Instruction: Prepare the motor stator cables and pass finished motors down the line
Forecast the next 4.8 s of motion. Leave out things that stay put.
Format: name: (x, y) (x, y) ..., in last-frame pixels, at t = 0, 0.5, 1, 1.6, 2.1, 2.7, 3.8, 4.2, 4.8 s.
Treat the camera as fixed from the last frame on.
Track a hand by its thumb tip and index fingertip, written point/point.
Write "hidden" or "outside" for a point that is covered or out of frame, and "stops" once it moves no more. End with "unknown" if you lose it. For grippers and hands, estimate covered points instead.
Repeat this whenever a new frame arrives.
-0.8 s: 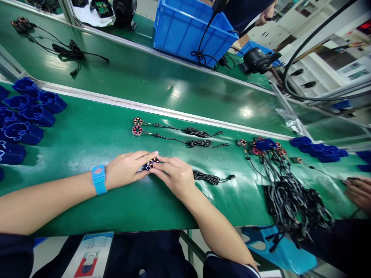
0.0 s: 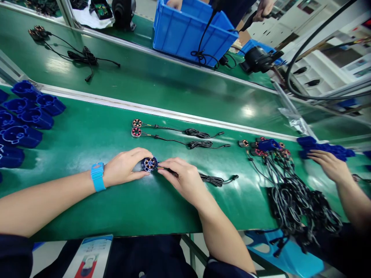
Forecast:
motor stator with black cable: (149, 164) (147, 164) (144, 169) (142, 166) (141, 166) (141, 164) (144, 161) (145, 160) (157, 160)
left hand: (150, 172)/(152, 158) (150, 172)/(148, 161) (149, 176)/(148, 166) (149, 173)/(140, 162) (146, 170)/(140, 164) (146, 169)/(143, 159) (144, 171)/(152, 166) (137, 159)/(142, 150) (133, 141)/(131, 135)
right hand: (162, 171)/(159, 165) (168, 170)/(168, 162) (162, 166)/(161, 161) (151, 172)/(147, 168) (152, 175)/(147, 168) (145, 171)/(145, 163) (149, 169)/(154, 158) (145, 169)/(155, 149) (150, 174)/(159, 153)

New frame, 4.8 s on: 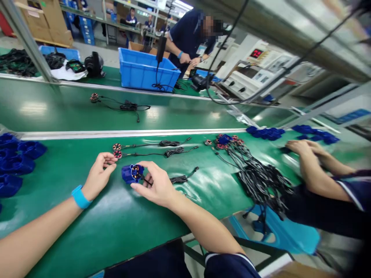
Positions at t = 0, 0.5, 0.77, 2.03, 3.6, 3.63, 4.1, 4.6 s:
blue plastic motor housing: (132, 174) (159, 177) (132, 183) (131, 183) hidden hidden hidden hidden
motor stator with black cable: (136, 172) (162, 177) (133, 183) (131, 183) hidden hidden hidden hidden
bunch of stators with black cables: (128, 107) (128, 107) (128, 107) (128, 107) (128, 107) (128, 107) (153, 89) hidden
left hand: (115, 163)/(113, 158) (139, 188)/(134, 167) (134, 191)/(135, 174) (132, 189)/(132, 176) unknown
right hand: (132, 186)/(136, 167) (161, 191)/(164, 167) (135, 192)/(134, 179) (132, 189)/(130, 176) (225, 121)/(225, 122) (217, 120)/(219, 118) (169, 109)/(171, 107) unknown

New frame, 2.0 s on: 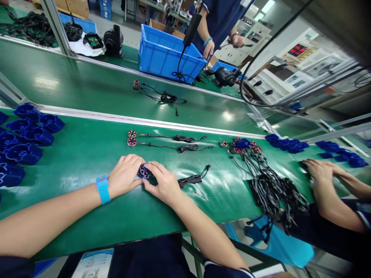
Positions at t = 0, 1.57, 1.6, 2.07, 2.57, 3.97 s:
bunch of stators with black cables: (166, 97) (166, 97) (166, 97) (193, 74) hidden (187, 107)
right hand: (145, 178)/(144, 165) (253, 124)/(252, 124) (244, 121)/(246, 120) (190, 101)/(192, 99) unknown

